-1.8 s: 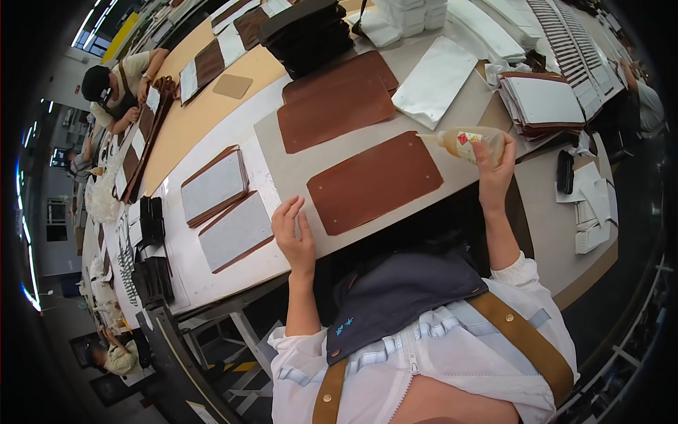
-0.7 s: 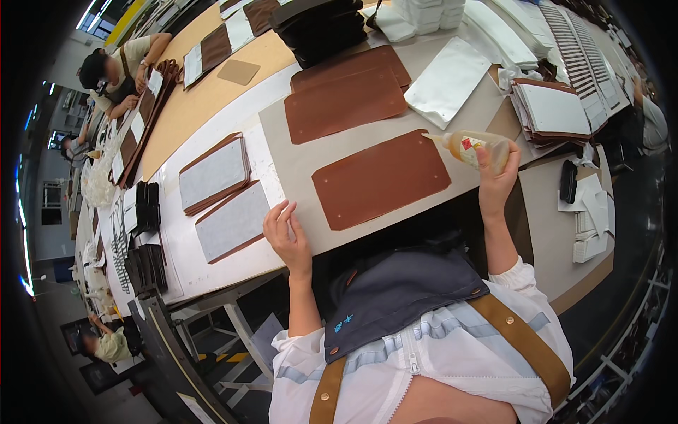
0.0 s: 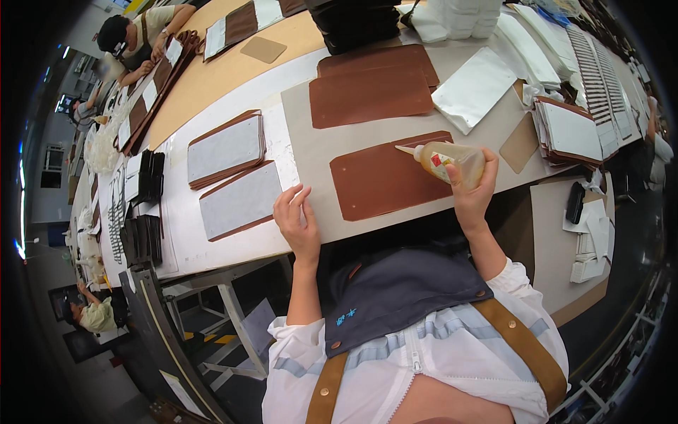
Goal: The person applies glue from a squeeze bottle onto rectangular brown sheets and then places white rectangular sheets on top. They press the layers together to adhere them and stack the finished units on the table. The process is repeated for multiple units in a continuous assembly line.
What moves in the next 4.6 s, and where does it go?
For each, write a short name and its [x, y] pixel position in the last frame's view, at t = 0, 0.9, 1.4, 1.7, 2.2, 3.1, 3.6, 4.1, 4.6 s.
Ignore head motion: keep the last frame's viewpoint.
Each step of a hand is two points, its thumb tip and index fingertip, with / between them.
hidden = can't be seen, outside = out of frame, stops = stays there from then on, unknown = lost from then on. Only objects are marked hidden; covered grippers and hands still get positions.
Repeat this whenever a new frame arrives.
glue squeeze bottle: [448, 162] [328, 173] [324, 172] [335, 188] [486, 108] [504, 118] [516, 150] [531, 193] [511, 217]
right hand: [444, 165]/[473, 147] [374, 155]/[392, 123] [375, 145]/[386, 116] [379, 168]/[388, 134] [526, 99]/[497, 85] [508, 112]/[510, 95] [521, 142]/[522, 122] [543, 195]/[540, 180] [508, 220]/[530, 210]

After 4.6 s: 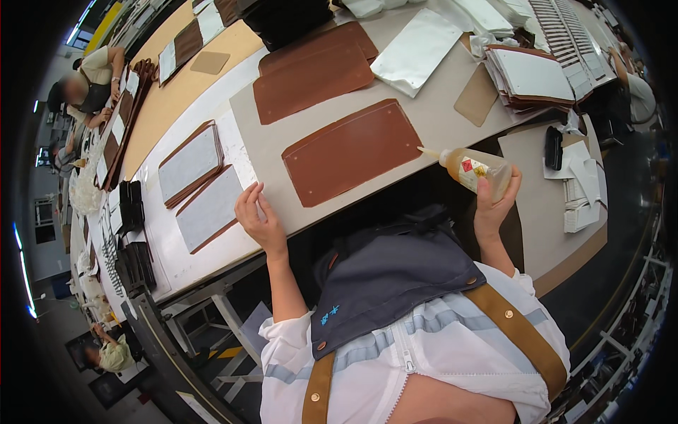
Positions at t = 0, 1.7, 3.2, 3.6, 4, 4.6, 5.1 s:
glue squeeze bottle: [474, 171] [476, 114] [485, 121] stops
white rectangular sheet: [416, 52] [416, 52] [456, 21] [462, 14] [306, 56] [309, 118] [352, 157]
left hand: [261, 195]/[260, 185] [266, 197]/[264, 186] [399, 90]/[398, 68] [409, 8]/[408, 13] [294, 31]/[301, 28] [223, 123]/[245, 129] [297, 185]/[281, 163]
right hand: [478, 177]/[501, 162] [500, 128]/[486, 115] [541, 7]/[532, 5] [413, 35]/[418, 29] [326, 101]/[329, 49] [379, 87]/[372, 85] [409, 120]/[405, 119]

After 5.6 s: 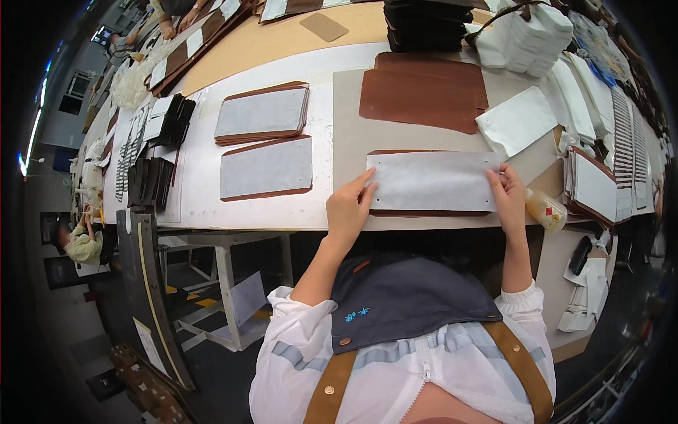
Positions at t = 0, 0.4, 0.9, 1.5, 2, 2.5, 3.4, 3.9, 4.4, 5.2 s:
left hand: [375, 186]/[373, 171] [376, 187]/[373, 172] [377, 186]/[373, 173] [376, 187]/[374, 171] [376, 188]/[374, 173] [372, 188]/[370, 173] [369, 189]/[370, 172] [361, 190]/[362, 172] [361, 199]/[367, 187] [360, 197]/[363, 188]
right hand: [489, 172]/[486, 170] [489, 171]/[486, 169] [489, 172]/[487, 169] [489, 173]/[487, 170] [486, 179]/[492, 162] [482, 184]/[484, 172] [480, 184]/[484, 168] [491, 187]/[493, 172] [489, 211]/[485, 194] [456, 218]/[488, 175]

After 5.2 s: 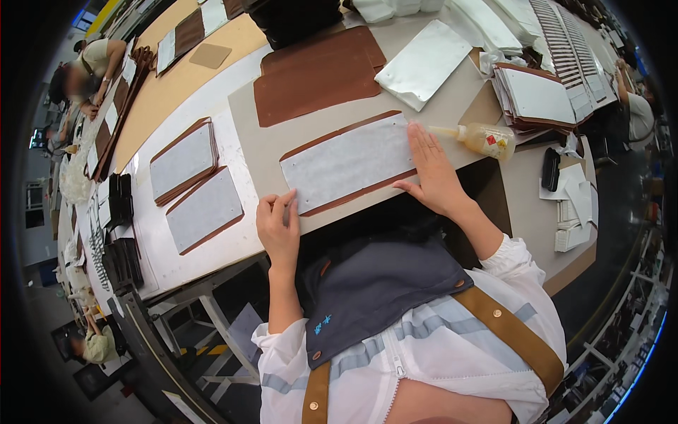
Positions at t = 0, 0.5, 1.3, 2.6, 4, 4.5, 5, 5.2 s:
brown leather sheet: [358, 193] [358, 193] [358, 193] [358, 193] [304, 162] [177, 164] [185, 182] [185, 182]
white rectangular sheet: [349, 163] [348, 164] [350, 161] [350, 162] [302, 158] [174, 162] stops
brown leather sheet: [318, 89] [318, 89] [318, 89] [318, 89] [318, 89] [318, 89] [320, 88] [318, 74]
left hand: [292, 202]/[291, 193] [292, 203]/[293, 192] [303, 196]/[297, 174] [250, 189]/[262, 173] [236, 161]/[241, 167] [133, 166]/[128, 171] [267, 95]/[252, 96] [256, 84]/[248, 86]
right hand: [393, 185]/[410, 129] [395, 199]/[405, 147] [333, 227]/[322, 207] [419, 154]/[428, 115] [423, 153]/[430, 123] [419, 153]/[423, 125] [467, 144]/[484, 121] [492, 143]/[511, 125]

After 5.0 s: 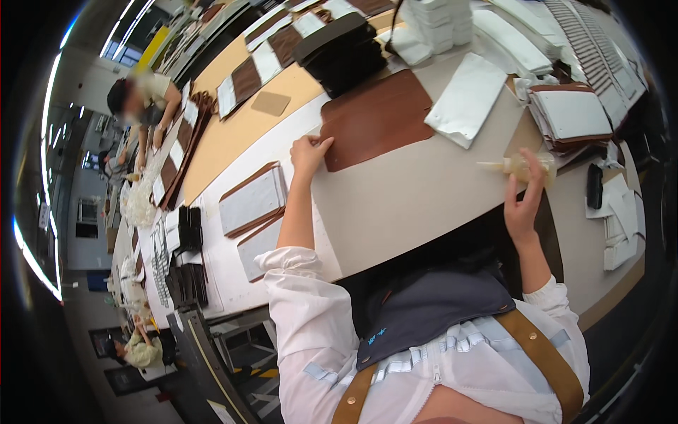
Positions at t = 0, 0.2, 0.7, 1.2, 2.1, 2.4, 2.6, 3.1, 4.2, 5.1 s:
glue squeeze bottle: [532, 167] [529, 168] [541, 164] [537, 157] [503, 159] [502, 160] [501, 160] [501, 163] [434, 186] [379, 163]
brown leather sheet: [378, 131] [375, 120] [390, 118] [402, 195] [411, 196] stops
left hand: [330, 139]/[316, 139] [318, 129]/[312, 131] [300, 90]/[298, 91] [344, 204]/[334, 193] [365, 218]/[347, 194] [339, 223]/[335, 212] [325, 235]/[323, 233] [321, 240]/[315, 242] stops
right hand: [513, 175]/[526, 151] [538, 170]/[554, 149] [555, 174]/[560, 160] [555, 160]/[547, 146] [503, 156]/[521, 146] [501, 155]/[520, 149] [501, 157]/[519, 149] [499, 161]/[520, 151] [424, 193]/[449, 166] [372, 172]/[377, 139]

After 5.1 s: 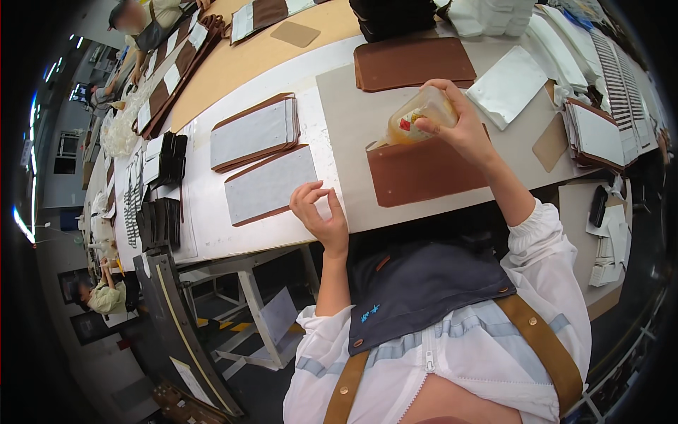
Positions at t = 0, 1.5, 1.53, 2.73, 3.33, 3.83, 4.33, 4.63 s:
glue squeeze bottle: [421, 117] [540, 105] [541, 107] [535, 131] [558, 178] [538, 210] [527, 216] [508, 218]
left hand: [332, 191]/[326, 193] [319, 195]/[314, 194] [320, 195]/[314, 194] [315, 193]/[307, 190] [310, 191]/[303, 190] [314, 192]/[304, 190] [315, 192]/[305, 189] [319, 192]/[310, 191]
right hand: [416, 123]/[424, 91] [565, 100]/[550, 86] [561, 101]/[551, 88] [539, 122]/[539, 103] [578, 182]/[565, 167] [541, 215]/[559, 209] [524, 221]/[551, 212] [502, 227]/[531, 211]

